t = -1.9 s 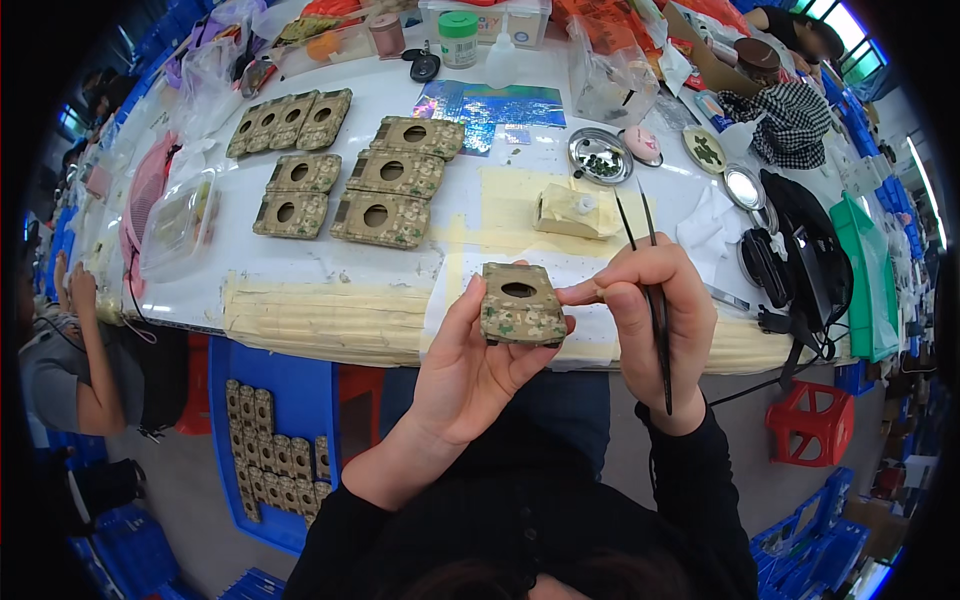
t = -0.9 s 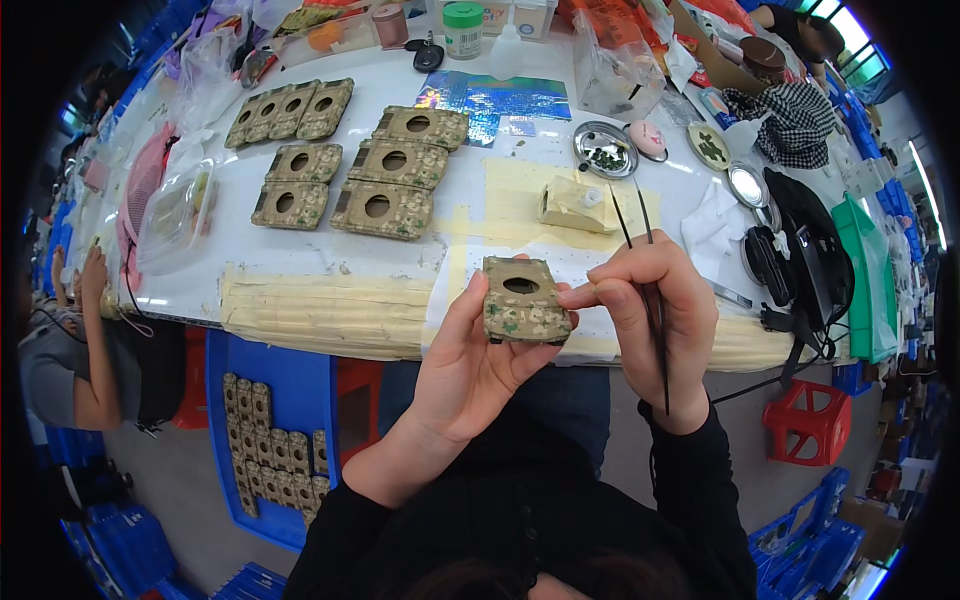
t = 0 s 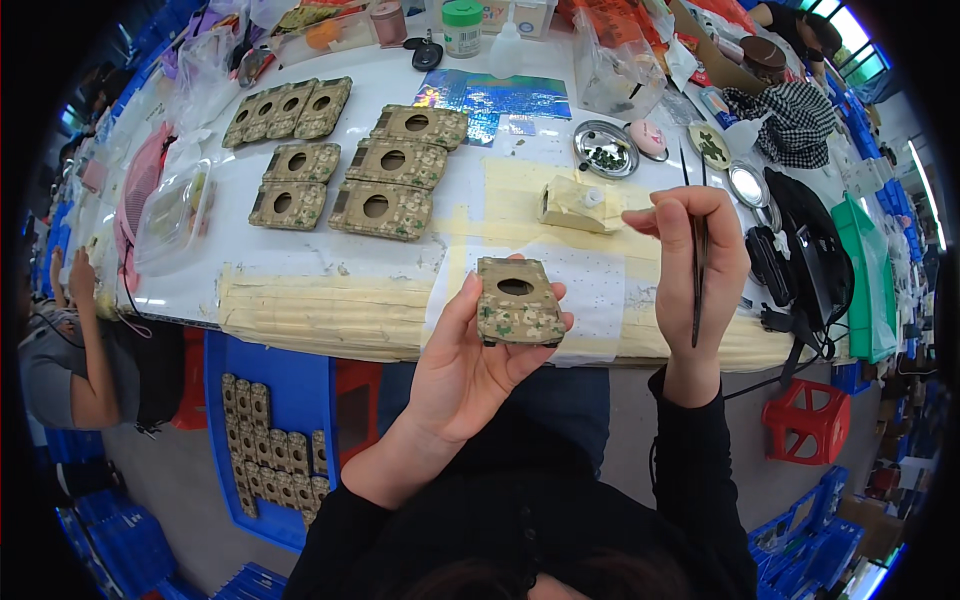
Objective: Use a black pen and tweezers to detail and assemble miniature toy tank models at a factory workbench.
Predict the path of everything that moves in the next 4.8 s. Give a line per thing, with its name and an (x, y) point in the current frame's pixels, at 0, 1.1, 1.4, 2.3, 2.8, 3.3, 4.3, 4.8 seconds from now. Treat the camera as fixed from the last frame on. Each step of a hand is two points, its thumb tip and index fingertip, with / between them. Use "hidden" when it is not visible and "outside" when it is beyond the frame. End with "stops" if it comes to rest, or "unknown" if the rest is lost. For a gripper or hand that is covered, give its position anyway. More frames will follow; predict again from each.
camouflage toy tank hull: (518, 300) (497, 294) (491, 293) (495, 296) hidden hidden (522, 308) (519, 309)
black tweezers: (699, 244) (679, 325) (668, 321) (666, 321) (666, 319) (665, 320) (671, 316) (664, 370)
thin wooden toothpick: (618, 217) (604, 197) stops
right hand: (655, 203)/(654, 207) (640, 332)/(636, 318) (631, 328)/(631, 328) (632, 325)/(630, 328) (631, 326)/(631, 327) (631, 326)/(629, 330) (629, 319)/(624, 307) (605, 357)/(631, 330)

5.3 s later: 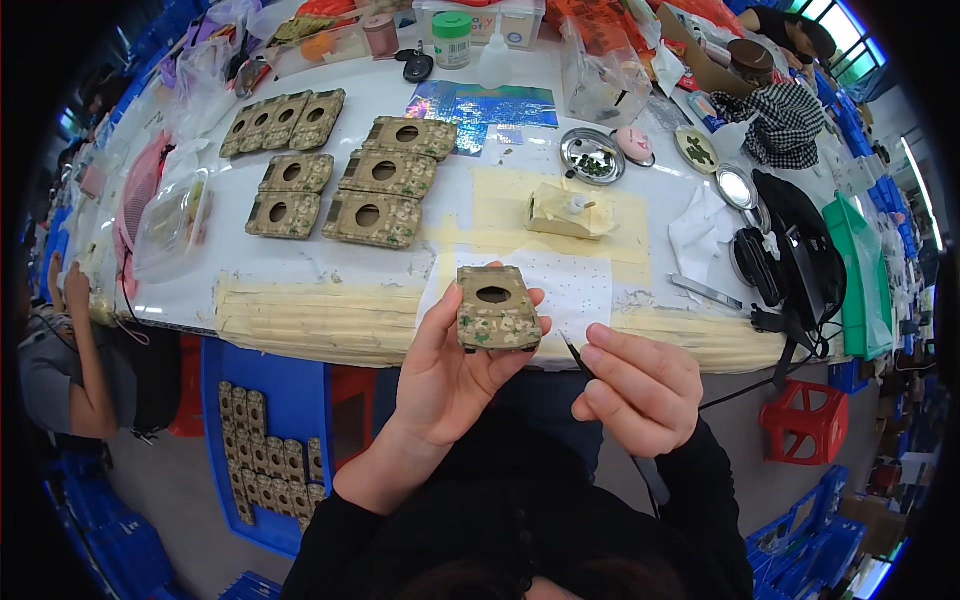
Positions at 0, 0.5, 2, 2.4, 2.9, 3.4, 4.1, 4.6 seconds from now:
black tweezers: (615, 415) (653, 313) (649, 318) (649, 317) (651, 314) (678, 247) (635, 228) (674, 273)
thin wooden toothpick: (590, 204) (590, 204) (590, 204) (590, 204) (590, 204) (590, 204) (591, 202) (603, 245)
left hand: (443, 286)/(504, 266) (457, 290)/(523, 284) unknown
right hand: (573, 393)/(603, 383) (606, 319)/(603, 311) (596, 330)/(593, 315) (594, 328)/(593, 315) (597, 325)/(595, 310) (643, 217)/(641, 206) (601, 205)/(612, 198) (617, 245)/(624, 233)

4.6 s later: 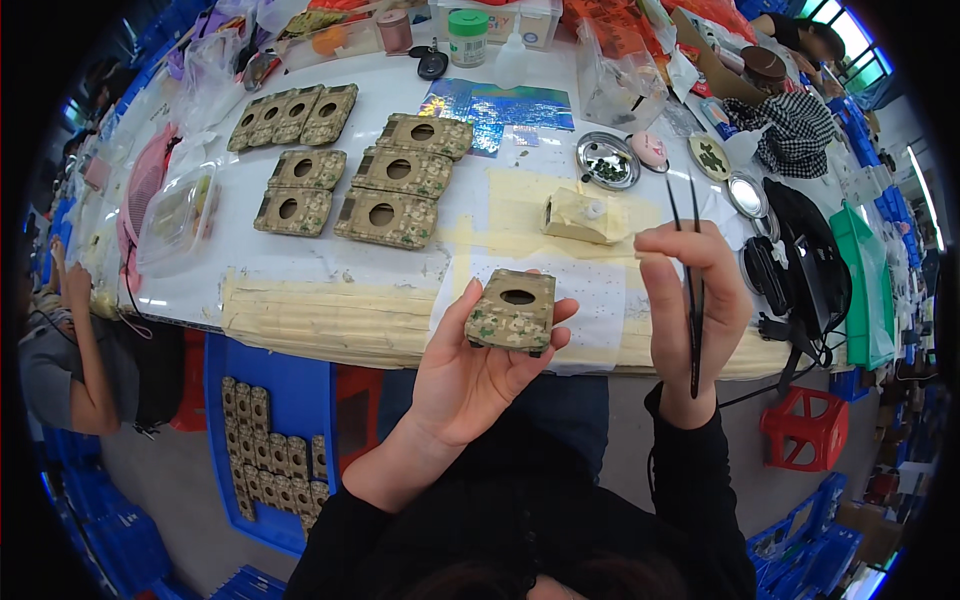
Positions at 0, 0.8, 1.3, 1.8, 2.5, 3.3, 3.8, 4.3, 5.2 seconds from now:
camouflage toy tank hull: (513, 310) (519, 316) (491, 310) (429, 290) (414, 284) (418, 284) hidden hidden (428, 281)
black tweezers: (693, 285) (642, 303) (687, 249) (665, 257) (580, 265) (572, 259) (572, 259) (571, 259) (604, 246)
thin wooden toothpick: (626, 255) (580, 303) (621, 221) (603, 210) (603, 210) (603, 210) (603, 210) (603, 210) hidden
left hand: (462, 282)/(540, 276) (473, 288)/(547, 287) (442, 284)/(520, 270) (379, 271)/(452, 241) (361, 269)/(424, 233) (365, 268)/(427, 230) unknown
right hand: (638, 254)/(646, 243) (604, 291)/(594, 292) (652, 213)/(653, 215) (621, 233)/(643, 195) (537, 278)/(538, 272) (529, 264)/(536, 270) (528, 264)/(536, 269) (529, 265)/(535, 268) (570, 243)/(567, 250)

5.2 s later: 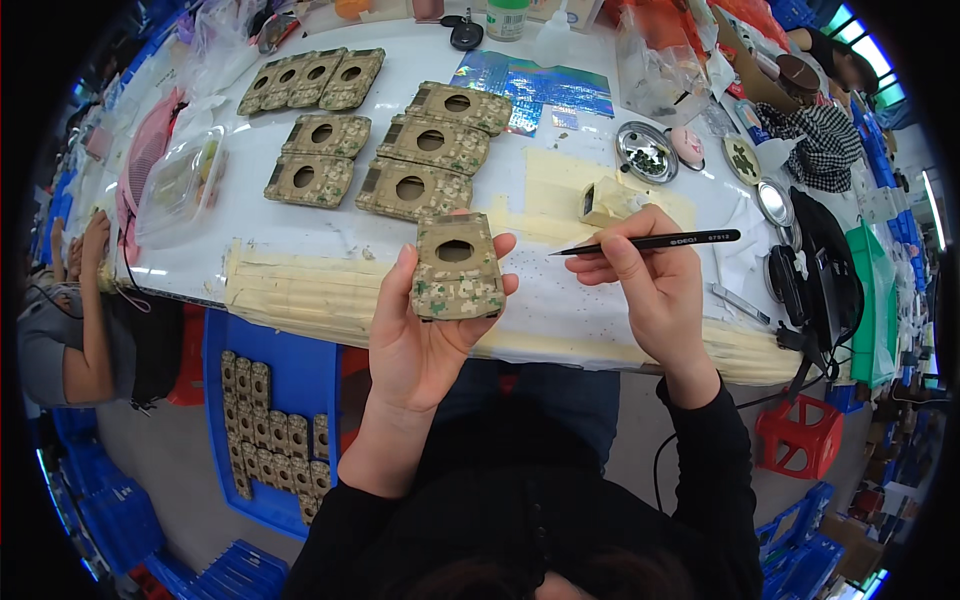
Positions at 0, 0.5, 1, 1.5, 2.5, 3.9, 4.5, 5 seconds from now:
camouflage toy tank hull: (456, 265) (525, 307) stops
black tweezers: (646, 243) (698, 296) (690, 303) (688, 302) (685, 298) (681, 292) stops
left hand: (396, 246)/(466, 214) (466, 261)/(558, 272) (476, 268)/(564, 285) stops
right hand: (612, 237)/(607, 242) (626, 314)/(622, 304) (621, 323)/(619, 312) (614, 325)/(613, 310) (618, 317)/(611, 307) (619, 311)/(611, 301) stops

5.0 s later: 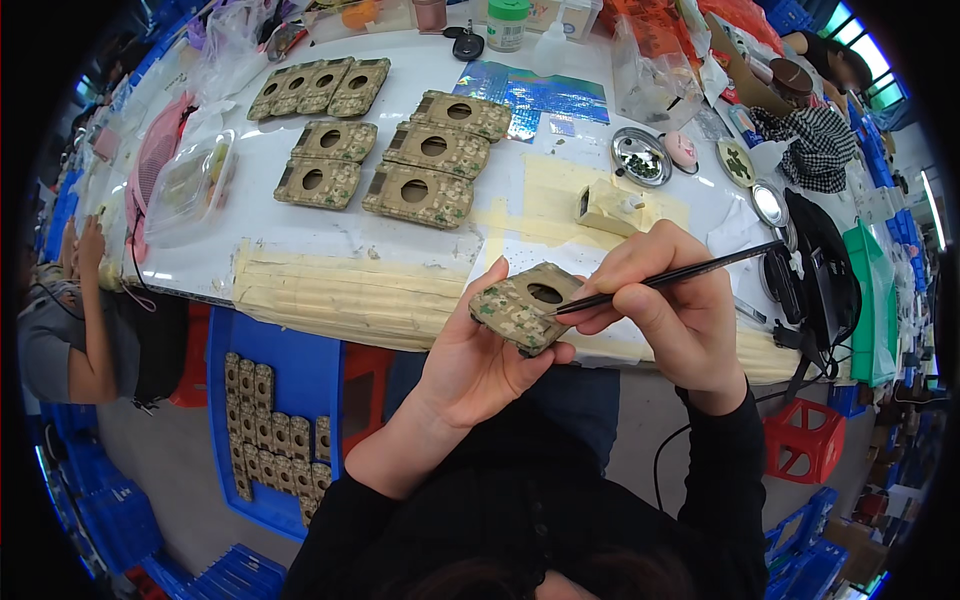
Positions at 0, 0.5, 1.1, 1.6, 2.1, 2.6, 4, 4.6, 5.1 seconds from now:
camouflage toy tank hull: (528, 306) (527, 306) (526, 307) (526, 307) (525, 308) (525, 308) (438, 307) (309, 289) (247, 253)
black tweezers: (669, 277) (668, 277) (668, 280) (665, 279) (666, 280) (666, 279) (668, 356) (690, 571) (696, 443)
right hand: (616, 294)/(607, 286) (614, 296)/(606, 288) (622, 296)/(607, 281) (614, 297)/(604, 281) (613, 297)/(604, 283) (608, 298)/(601, 290) (710, 409)/(656, 399) (716, 589)/outside (720, 530)/(698, 498)

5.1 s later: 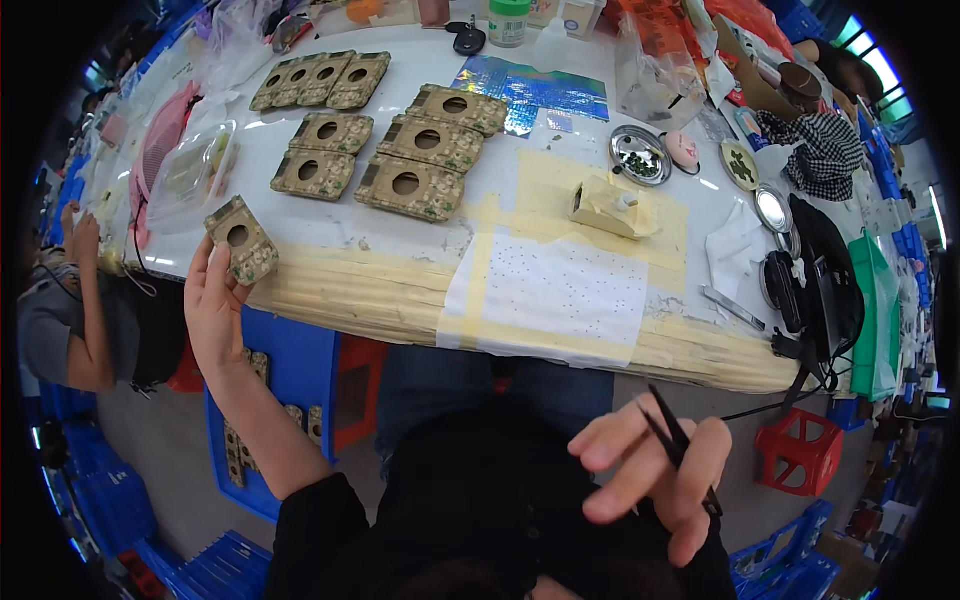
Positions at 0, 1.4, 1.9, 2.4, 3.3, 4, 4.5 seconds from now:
camouflage toy tank hull: (242, 242) (249, 212) stops
black tweezers: (679, 450) (739, 283) (735, 286) (656, 375) (665, 241) (662, 250) (640, 249)
camouflage toy tank hull: (410, 187) (417, 188) (430, 221) (577, 351) (511, 206) (526, 224) (529, 224)
thin wooden toothpick: (631, 202) (631, 202) (631, 202) (631, 202) (633, 204) (591, 226) (572, 225)
left hand: (220, 247)/(226, 228) (419, 223)/(409, 199) (433, 265)/(409, 243) (537, 387)/(551, 338) (458, 178)/(519, 165) (477, 192)/(533, 178) (482, 191)/(535, 180)
right hand: (700, 544)/(679, 508) (723, 252)/(728, 264) (713, 260)/(720, 268) (571, 411)/(637, 383) (636, 216)/(649, 199) (596, 232)/(605, 207) (580, 229)/(584, 209)

